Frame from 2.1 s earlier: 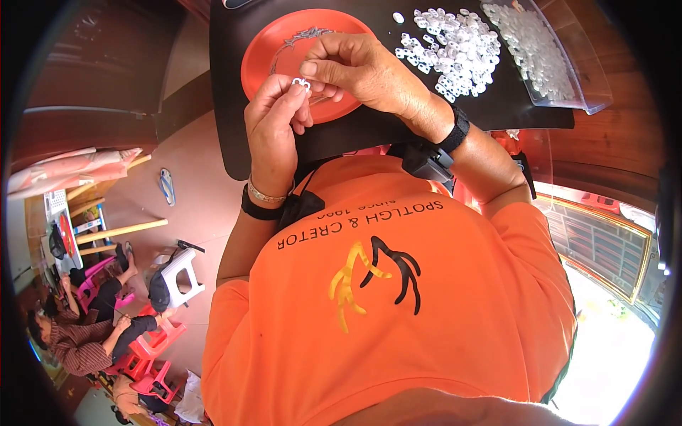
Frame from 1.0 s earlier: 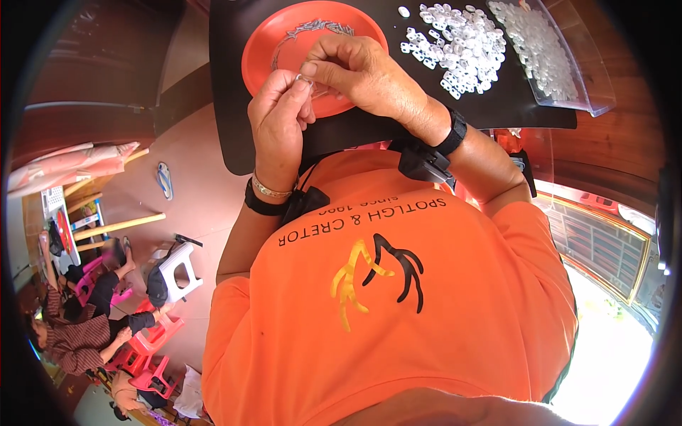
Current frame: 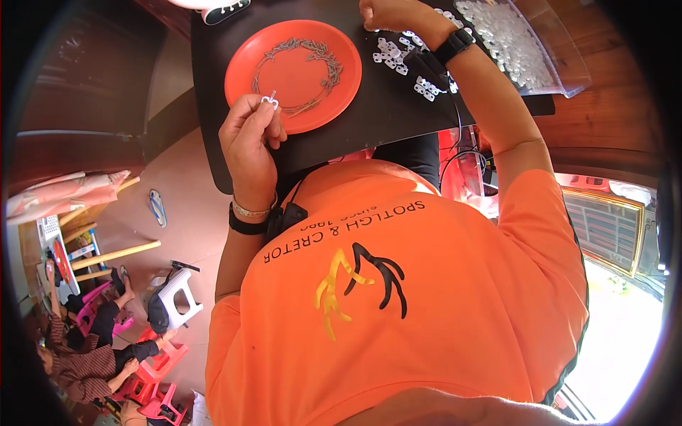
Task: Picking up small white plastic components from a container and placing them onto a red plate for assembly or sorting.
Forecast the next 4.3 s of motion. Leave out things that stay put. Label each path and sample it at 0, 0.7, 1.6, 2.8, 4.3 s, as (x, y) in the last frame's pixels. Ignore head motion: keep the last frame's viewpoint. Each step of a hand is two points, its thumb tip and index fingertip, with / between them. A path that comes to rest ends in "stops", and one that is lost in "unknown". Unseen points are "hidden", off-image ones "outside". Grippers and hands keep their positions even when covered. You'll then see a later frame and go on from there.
white two-hole plastic piece: (270, 102) (264, 101) (274, 103) (282, 110) (280, 96)
white rounded plastic cap: hidden (274, 90) (288, 95) (298, 101) (290, 96)
left hand: (263, 103)/(273, 112) (255, 104)/(271, 105) (266, 103)/(275, 115) (277, 111)/(282, 123) (272, 93)/(291, 95)
right hand: (361, 24)/(367, 18) (286, 91)/(277, 85) (290, 88)/(279, 89) (295, 97)/(289, 99) (287, 113)/(274, 84)

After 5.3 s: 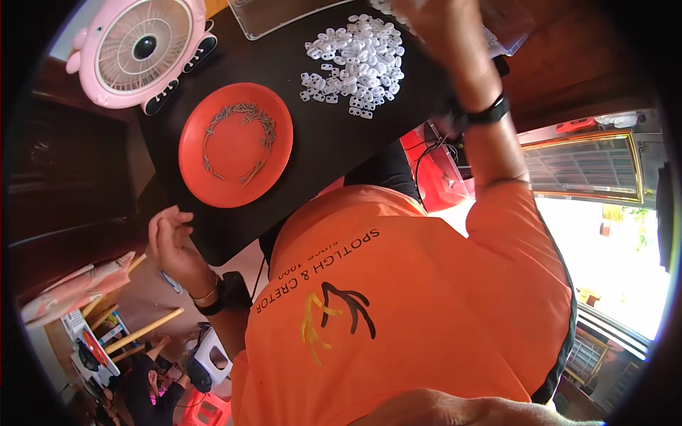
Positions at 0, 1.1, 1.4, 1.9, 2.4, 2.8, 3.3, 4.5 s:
white two-hole plastic piece: hidden hidden hidden hidden hidden (306, 81) (313, 150) (309, 165)
left hand: (164, 219)/(177, 208) (206, 216)/(184, 204) (201, 214)/(179, 198) (200, 208)/(181, 195) (199, 201)/(182, 189) (200, 201)/(182, 189) (200, 205)/(183, 194) (197, 198)/(179, 186)
right hand: outside (326, 89)/(319, 82) (310, 86)/(297, 82) (309, 83)/(304, 80) (290, 81)/(291, 76) (311, 78)/(303, 75) (321, 147)/(314, 144) (316, 157)/(313, 152)

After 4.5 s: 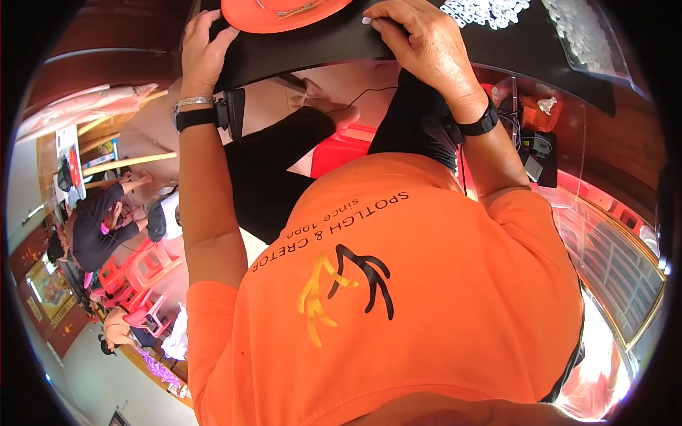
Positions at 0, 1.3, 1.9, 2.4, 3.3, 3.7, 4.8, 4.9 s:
white two-hole plastic piece: (367, 20) (370, 15) (369, 16) (380, 44) (293, 62) (280, 56) (268, 58) (272, 55)
left hand: (231, 27)/(221, 12) (240, 17)/(227, 2) (237, 27)/(225, 10) (244, 45)/(228, 22) (293, 66)/(302, 74) (279, 60)/(292, 69) (268, 64)/(271, 72) (269, 62)/(272, 70)
right hand: (380, 18)/(379, 9) (382, 14)/(377, 8) (380, 20)/(369, 10) (395, 41)/(385, 35) (303, 67)/(302, 62) (297, 64)/(286, 53) outside outside

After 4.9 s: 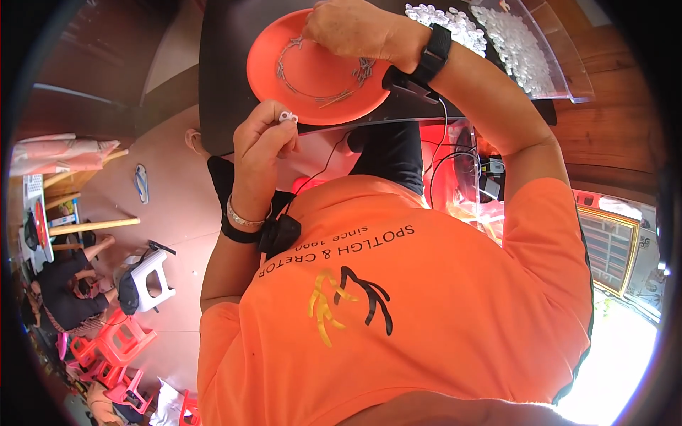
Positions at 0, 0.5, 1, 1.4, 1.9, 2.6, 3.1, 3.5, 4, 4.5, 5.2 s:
white two-hole plastic piece: (288, 117) (299, 96) (318, 93) (319, 96) (321, 96) (293, 87) (305, 92) (316, 82) (286, 84) (283, 89) (284, 90)
small metal pin: hidden hidden hidden hidden hidden (297, 79) (310, 83) (321, 73) (302, 76) (285, 80) hidden
white rounded plastic cap: hidden hidden hidden hidden hidden hidden hidden (341, 37) (290, 71) (290, 65) (285, 78)
left hand: (285, 124)/(287, 133) (297, 102)/(300, 112) (319, 97)/(322, 105) (319, 100)/(320, 110) (323, 98)/(321, 111) (291, 90)/(291, 104) (303, 94)/(305, 106) (312, 82)/(317, 96) (281, 85)/(295, 91) (280, 89)/(284, 106) (283, 93)/(288, 106)
right hand: (318, 38)/(322, 37) (320, 48)/(307, 47) (324, 77)/(322, 88) (323, 84)/(323, 90) (323, 84)/(327, 91) (414, 14)/(411, 13) (405, 28)/(405, 23) (353, 36)/(331, 27) (302, 70)/(296, 69) (303, 62)/(294, 60) (297, 79)/(291, 73)

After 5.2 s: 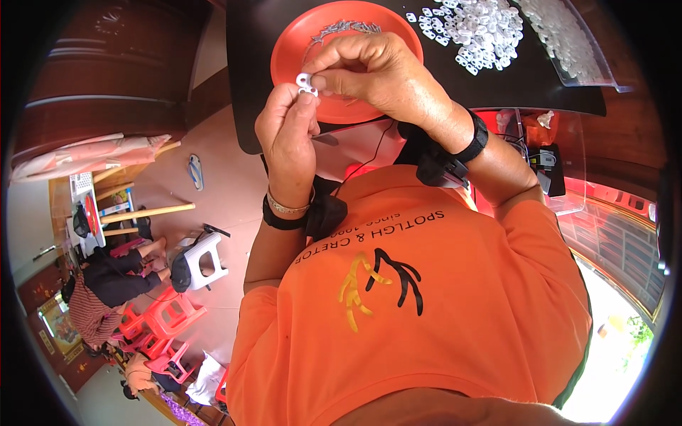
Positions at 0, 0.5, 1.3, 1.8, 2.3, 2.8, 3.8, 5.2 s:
white rounded plastic cap: (304, 81) (308, 85) (320, 101) hidden hidden hidden hidden hidden
white two-hole plastic piece: (411, 17) (411, 17) (411, 17) (411, 17) (411, 17) (384, 35) (318, 89) (288, 107)
left hand: (306, 94)/(314, 106) (305, 88)/(321, 100) (295, 101)/(318, 107) (301, 106)/(322, 117) (332, 118)/(341, 103) (351, 120)/(358, 104) (313, 87)/(330, 96) (284, 109)/(296, 115)
right hand: (316, 81)/(309, 75) (321, 86)/(313, 79) (321, 115)/(315, 99) (325, 126)/(317, 107) unknown

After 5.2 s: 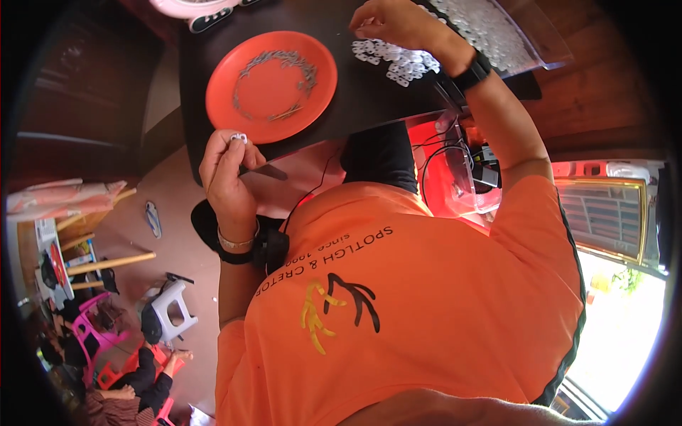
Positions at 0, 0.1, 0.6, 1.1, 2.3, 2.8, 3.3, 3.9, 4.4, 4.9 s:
white two-hole plastic piece: (239, 137) (234, 139) (235, 146) hidden (252, 120) (262, 96) (245, 94) (261, 98) (267, 110) (276, 117)
left hand: (235, 138)/(247, 144) (230, 142)/(241, 146) (227, 152)/(238, 154) unknown
right hand: (361, 35)/(357, 29) (341, 47)/(335, 40) (307, 77)/(306, 72) (288, 70)/(281, 64) (268, 74)/(273, 76) (252, 85)/(255, 91) (260, 93)/(264, 93) (280, 83)/(288, 90) (273, 98)/(286, 103) (275, 109)/(284, 109)

